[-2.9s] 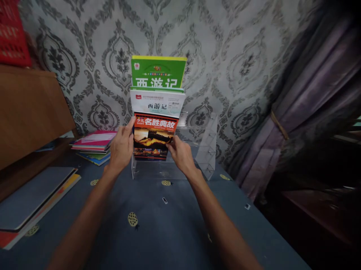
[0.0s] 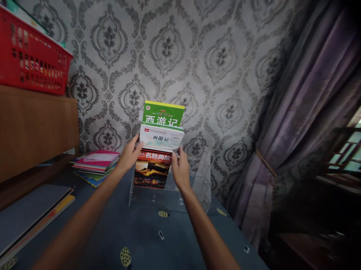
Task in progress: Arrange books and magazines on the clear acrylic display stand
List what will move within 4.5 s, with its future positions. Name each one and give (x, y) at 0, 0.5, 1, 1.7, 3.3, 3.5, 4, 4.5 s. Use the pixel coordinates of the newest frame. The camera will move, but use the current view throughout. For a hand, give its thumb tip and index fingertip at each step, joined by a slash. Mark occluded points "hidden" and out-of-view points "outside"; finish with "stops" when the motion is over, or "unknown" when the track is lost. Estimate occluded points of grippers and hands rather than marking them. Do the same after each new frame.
left hand: (142, 142)/(143, 134) (143, 137)/(144, 136) (144, 134)/(142, 136) (143, 134)/(142, 133) unknown
right hand: (173, 154)/(178, 146) (171, 149)/(174, 143) (176, 146)/(171, 143) stops

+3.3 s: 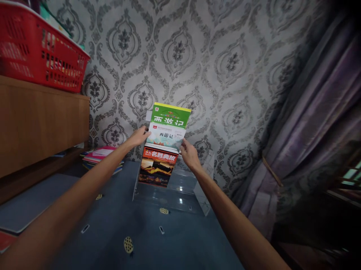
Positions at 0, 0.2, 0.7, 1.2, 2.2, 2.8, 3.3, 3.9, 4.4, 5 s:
plain gray notebook: (39, 200) (39, 200) (39, 200) (39, 200) (39, 200) (39, 200) (39, 200) (39, 200) (32, 200) (34, 198)
right hand: (180, 147)/(176, 142) (180, 147)/(176, 142) (179, 148)/(176, 143) (179, 148)/(177, 143) (163, 154)/(161, 147) (161, 155)/(161, 147) (160, 156)/(161, 148) (160, 158)/(161, 148) (148, 191)/(144, 184) (123, 231)/(116, 230)

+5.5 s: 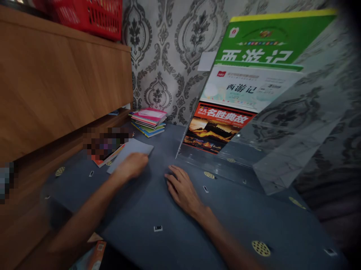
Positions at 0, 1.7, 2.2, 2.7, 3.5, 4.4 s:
black and orange lion book: (108, 144) (109, 149) (109, 148) (110, 148) (143, 168) (145, 181)
right hand: (170, 182)/(162, 176) (162, 186)/(156, 177) (160, 186)/(154, 176) (155, 177)/(150, 170) (162, 173)/(161, 168) (139, 164)/(138, 155)

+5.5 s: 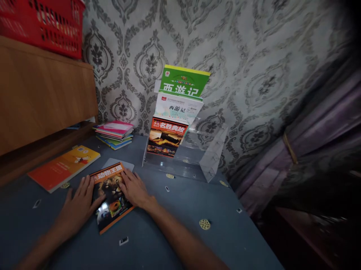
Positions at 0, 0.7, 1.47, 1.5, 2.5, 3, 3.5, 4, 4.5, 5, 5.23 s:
black and orange lion book: (112, 195) (111, 194) (114, 191) (114, 191) (136, 216) (137, 215) (138, 208) (144, 186) (152, 198) (153, 202) (153, 202)
left hand: (96, 197)/(98, 186) (105, 206)/(99, 187) (98, 190)/(90, 178) (98, 190)/(90, 178) (127, 202)/(126, 190) (128, 204)/(125, 191) (131, 201)/(129, 188) (131, 186)/(133, 173) (157, 196)/(154, 197) (156, 194)/(157, 198) (144, 192)/(146, 193)
right hand: (119, 183)/(120, 172) (113, 208)/(116, 190) (127, 206)/(129, 188) (127, 206)/(129, 188) (130, 195)/(134, 181) (140, 223)/(148, 199) (139, 238)/(157, 195) (156, 200)/(151, 197) (157, 205)/(157, 181) (158, 213)/(161, 186) (171, 196)/(161, 191)

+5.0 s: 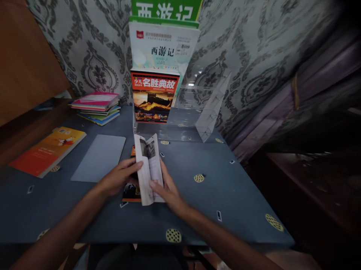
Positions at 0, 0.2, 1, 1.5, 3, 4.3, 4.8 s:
black and orange lion book: (146, 170) (146, 171) (147, 170) (146, 151) (143, 174) stops
left hand: (146, 163)/(150, 165) (134, 163)/(139, 163) (128, 161)/(127, 158) (116, 153)/(127, 149) (137, 165)/(151, 160) (138, 193)/(156, 197) (134, 161)/(140, 154)
right hand: (150, 180)/(153, 154) (164, 162)/(154, 159) (157, 167)/(155, 157) (159, 159)/(151, 154) (160, 149)/(154, 142) unknown

